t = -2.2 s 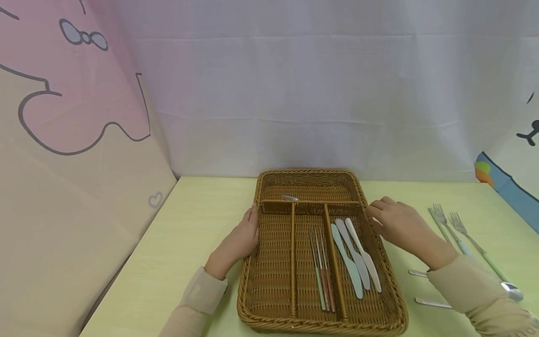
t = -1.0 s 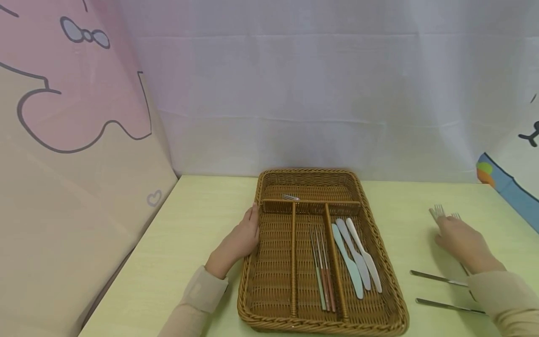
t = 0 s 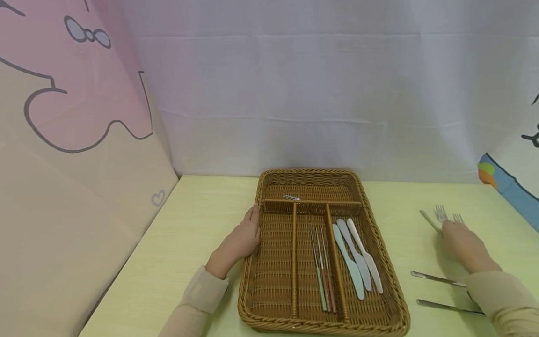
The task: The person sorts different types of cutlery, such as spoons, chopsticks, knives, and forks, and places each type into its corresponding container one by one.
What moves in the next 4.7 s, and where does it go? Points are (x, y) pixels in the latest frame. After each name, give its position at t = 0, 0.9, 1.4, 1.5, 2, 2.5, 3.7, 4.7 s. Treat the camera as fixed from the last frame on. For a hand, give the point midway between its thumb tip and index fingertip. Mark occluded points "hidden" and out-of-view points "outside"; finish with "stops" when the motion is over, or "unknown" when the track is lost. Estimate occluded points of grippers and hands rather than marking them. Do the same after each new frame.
green-handled metal chopstick: (443, 234) (429, 225) (410, 218) (405, 217) (386, 217) (359, 225) (325, 260) (325, 267)
right hand: (448, 235) (429, 230) (407, 220) (403, 220) (383, 219) (355, 224) (325, 264) (323, 268)

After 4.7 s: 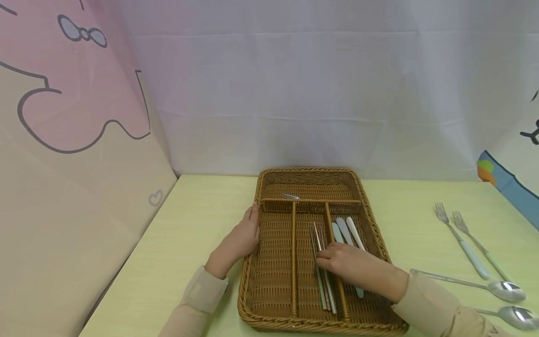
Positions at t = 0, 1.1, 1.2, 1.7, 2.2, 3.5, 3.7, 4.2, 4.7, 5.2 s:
long silver spoon: (468, 283) (468, 283) (468, 283) (468, 283) (468, 283) (461, 276) (462, 275) (460, 274) (445, 253) hidden
right hand: (323, 267) (334, 248) (340, 242) (384, 240) (423, 261) (450, 279) (449, 280) (451, 275) (436, 255) (396, 239)

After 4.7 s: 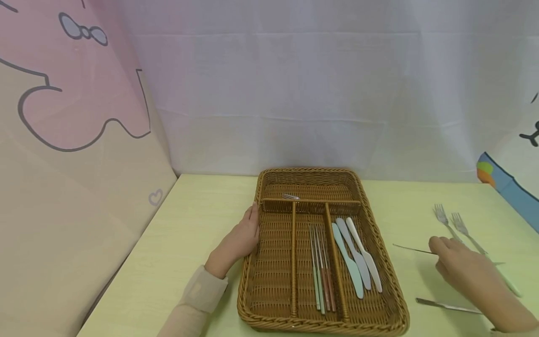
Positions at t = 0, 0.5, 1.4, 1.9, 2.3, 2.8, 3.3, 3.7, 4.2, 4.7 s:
long silver spoon: (448, 256) (403, 239) (325, 242) (298, 253) (287, 260) (281, 264) stops
right hand: (436, 256) (395, 240) (320, 245) (295, 258) (285, 266) (283, 270) (281, 267) (281, 267) (286, 265) (309, 247)

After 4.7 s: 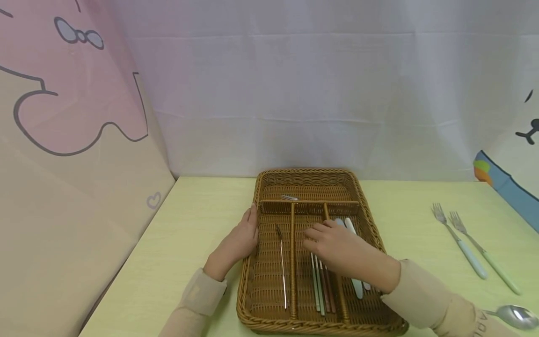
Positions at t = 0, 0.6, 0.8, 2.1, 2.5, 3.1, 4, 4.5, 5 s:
long silver spoon: (491, 313) (491, 313) (491, 313) (469, 308) (466, 304) (462, 294) (430, 248) (385, 233) (333, 235)
right hand: (309, 248) (372, 241) (392, 249) (450, 307) (448, 303) (451, 294) (419, 252) (374, 236) (331, 242)

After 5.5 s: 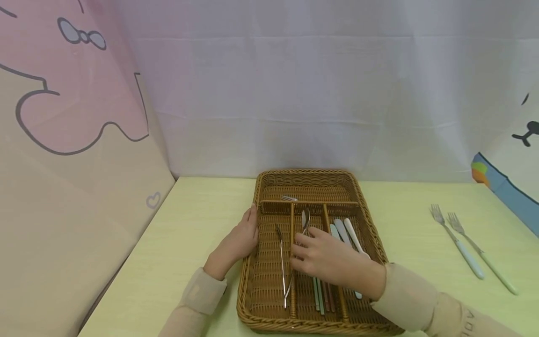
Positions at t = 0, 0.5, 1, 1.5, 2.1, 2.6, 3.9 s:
long silver spoon: (296, 255) (277, 263) (273, 267) (273, 267) (272, 272) stops
right hand: (298, 260) (280, 270) (276, 275) (275, 274) (277, 269) (295, 242) (410, 216)

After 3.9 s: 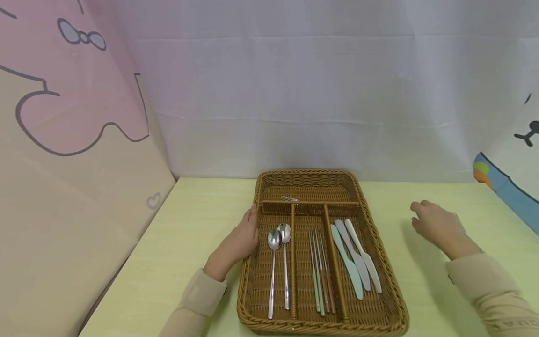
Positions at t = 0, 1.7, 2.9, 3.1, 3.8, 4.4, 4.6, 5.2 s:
blue-handled fork: hidden (442, 226) (378, 198) (369, 195) (345, 191) (327, 189) (323, 190) (316, 196)
right hand: (411, 216) (447, 229) (377, 200) (365, 197) (341, 191) (324, 192) (323, 193) (314, 196)

